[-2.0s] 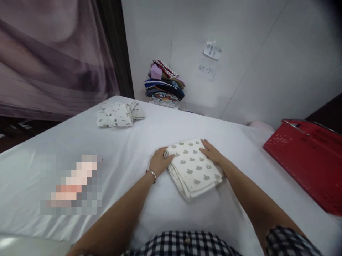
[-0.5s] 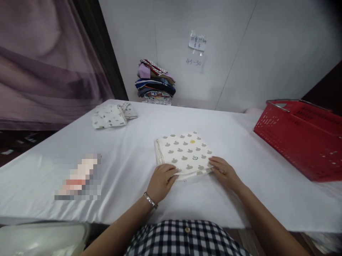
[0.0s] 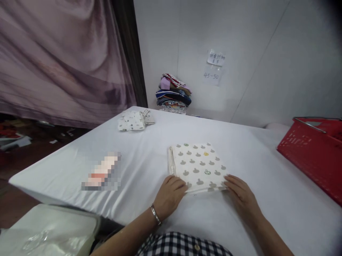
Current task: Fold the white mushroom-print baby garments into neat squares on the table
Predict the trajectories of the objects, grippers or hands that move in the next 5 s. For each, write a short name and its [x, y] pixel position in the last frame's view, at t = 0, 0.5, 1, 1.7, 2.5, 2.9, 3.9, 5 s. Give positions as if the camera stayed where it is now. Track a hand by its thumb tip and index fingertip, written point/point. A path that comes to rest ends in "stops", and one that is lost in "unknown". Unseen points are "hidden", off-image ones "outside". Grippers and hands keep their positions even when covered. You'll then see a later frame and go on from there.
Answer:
folded white mushroom-print garment: [197, 167] [197, 169] [196, 167] [198, 169] [200, 168] [200, 167] [191, 131] [184, 161]
left hand: [186, 192]/[190, 189] [186, 196]/[189, 191] [190, 185]/[187, 186] [193, 171]/[188, 158] [176, 155]/[166, 149] [177, 153]/[173, 154] [165, 146]/[166, 136] [168, 159]/[163, 157]
right hand: [229, 189]/[224, 183] [228, 188]/[224, 180] [210, 185]/[206, 172] [206, 160]/[206, 151] [212, 148]/[218, 146] [207, 144]/[208, 146] [223, 140]/[222, 132] [183, 179]/[179, 169]

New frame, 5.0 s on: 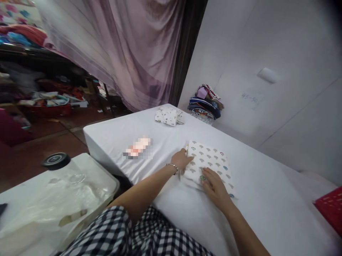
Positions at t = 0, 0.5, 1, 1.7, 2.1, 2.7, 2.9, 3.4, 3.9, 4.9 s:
folded white mushroom-print garment: [207, 166] [204, 165] [201, 171] [199, 167] [201, 163] [206, 164] [205, 164] [204, 164] stops
left hand: [193, 159]/[188, 155] [185, 160]/[186, 159] [186, 160]/[186, 160] [184, 160]/[185, 158] [184, 161]/[184, 160] [186, 168]/[183, 169] [181, 170]/[180, 169] [186, 171]/[180, 170] [187, 161]/[182, 164] [185, 155]/[182, 152]
right hand: [203, 182]/[201, 172] [203, 177]/[200, 171] [185, 147]/[190, 148] [185, 145]/[186, 147] [193, 168]/[190, 162] [192, 186]/[189, 172] [188, 188]/[185, 173] [213, 181]/[212, 169] [222, 182]/[225, 174] [232, 176]/[233, 171]

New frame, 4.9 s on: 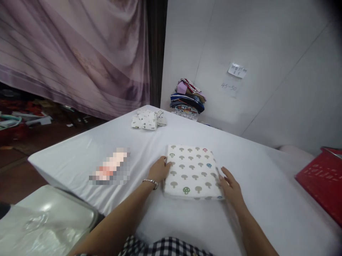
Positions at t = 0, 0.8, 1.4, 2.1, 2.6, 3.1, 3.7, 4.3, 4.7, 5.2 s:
folded white mushroom-print garment: [192, 171] [192, 171] [194, 171] [195, 169] [235, 131] [208, 185] [204, 192] [206, 192] [205, 192] [204, 190]
left hand: [170, 163]/[167, 159] [167, 163]/[168, 160] [166, 164]/[167, 160] [167, 164]/[168, 160] [173, 171]/[175, 166] [169, 168]/[169, 165] [190, 167]/[185, 160] [193, 160]/[187, 161] [188, 157]/[186, 159] [190, 155]/[187, 157]
right hand: [221, 175]/[221, 168] [205, 159]/[206, 154] [210, 154]/[204, 160] [211, 157]/[207, 152] [231, 121]/[229, 105] [195, 207]/[181, 193] [213, 183]/[212, 171] [232, 174]/[233, 171] [230, 176]/[231, 172] [229, 175]/[230, 173]

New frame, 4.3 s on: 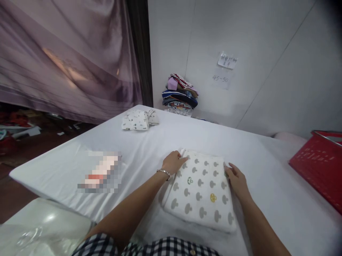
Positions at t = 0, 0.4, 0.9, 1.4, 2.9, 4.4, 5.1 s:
left hand: [186, 157]/[180, 158] [182, 154]/[179, 157] [183, 153]/[181, 155] [179, 163]/[174, 168] [170, 202]/[164, 206] [177, 171]/[174, 172] [180, 161]/[178, 167]
right hand: [226, 167]/[227, 163] [224, 169]/[226, 164] [223, 169]/[224, 166] [225, 172]/[227, 166] [231, 219]/[240, 197] [225, 180]/[227, 173] [221, 168]/[227, 161]

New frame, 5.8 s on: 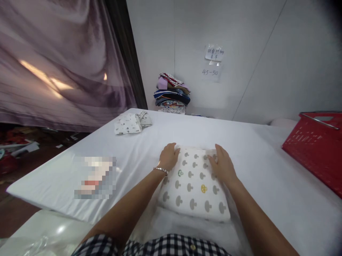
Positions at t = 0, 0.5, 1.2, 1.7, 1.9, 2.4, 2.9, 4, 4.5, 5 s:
folded white mushroom-print garment: [193, 182] [194, 181] [193, 179] [188, 183] [177, 176] [175, 178] [172, 178] [216, 199] [188, 178] [190, 175]
left hand: [179, 149]/[177, 145] [186, 159]/[184, 150] [169, 175]/[162, 168] [169, 166]/[166, 161] [161, 155]/[162, 151] [152, 167]/[151, 156] [153, 212]/[170, 197] [171, 195]/[175, 171] [159, 166]/[160, 162] [163, 161]/[163, 157]
right hand: [209, 156]/[215, 144] [200, 163]/[204, 154] [223, 182]/[225, 175] [213, 180]/[207, 181] [200, 184]/[195, 182] [208, 173]/[203, 172] [203, 163]/[202, 169] [246, 126]/[247, 141] [192, 149]/[193, 145] [191, 162]/[192, 152]

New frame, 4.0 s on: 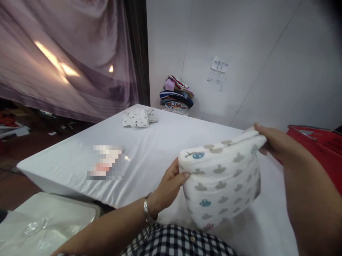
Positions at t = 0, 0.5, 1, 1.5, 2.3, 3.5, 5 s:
folded white mushroom-print garment: [223, 179] [192, 170] [193, 169] [191, 166] [194, 163] [189, 162] [189, 161]
left hand: [188, 173]/[190, 157] [168, 157]/[168, 154] [170, 154]/[169, 151] [169, 153]/[170, 151] [190, 191]/[194, 178] [169, 179]/[173, 170] [168, 181]/[175, 171]
right hand: [249, 126]/[248, 138] [197, 146]/[197, 143] [195, 157]/[195, 149] [204, 160]/[205, 152] [217, 163]/[216, 161] [219, 184]/[211, 172] [222, 173]/[214, 168]

